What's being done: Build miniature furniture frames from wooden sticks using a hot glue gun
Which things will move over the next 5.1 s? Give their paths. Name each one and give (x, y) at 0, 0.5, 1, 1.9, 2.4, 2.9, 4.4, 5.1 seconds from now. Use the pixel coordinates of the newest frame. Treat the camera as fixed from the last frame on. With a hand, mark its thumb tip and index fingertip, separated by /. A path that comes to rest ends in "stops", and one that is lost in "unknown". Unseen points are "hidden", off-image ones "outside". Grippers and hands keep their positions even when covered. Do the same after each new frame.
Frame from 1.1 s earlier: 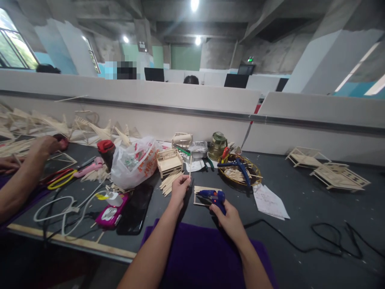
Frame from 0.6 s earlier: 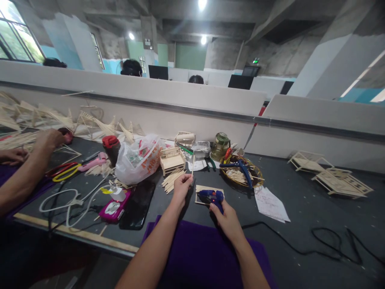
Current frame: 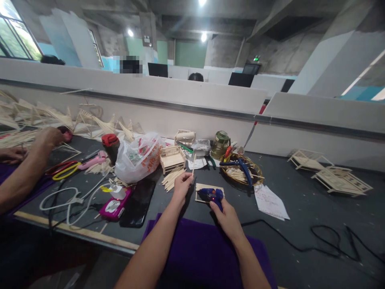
blue hot glue gun: (212, 195) (212, 195) (212, 195) (213, 196) (241, 198) (245, 204) stops
right hand: (212, 202)/(212, 196) (213, 202)/(212, 196) (213, 202)/(212, 195) (213, 203)/(212, 197) (237, 205)/(234, 207) (243, 212)/(240, 213) (243, 212)/(242, 209) (242, 212)/(241, 212)

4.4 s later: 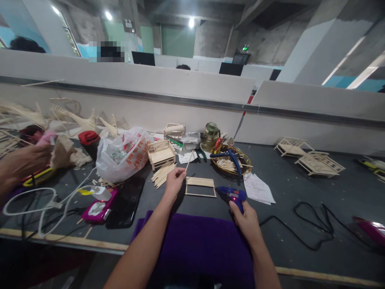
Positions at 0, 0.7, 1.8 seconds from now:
blue hot glue gun: (234, 195) (234, 195) (272, 201)
thin wooden stick: (188, 162) (189, 162) (198, 183)
right hand: (232, 202)/(232, 198) (232, 202)/(231, 202) (269, 205)/(273, 201)

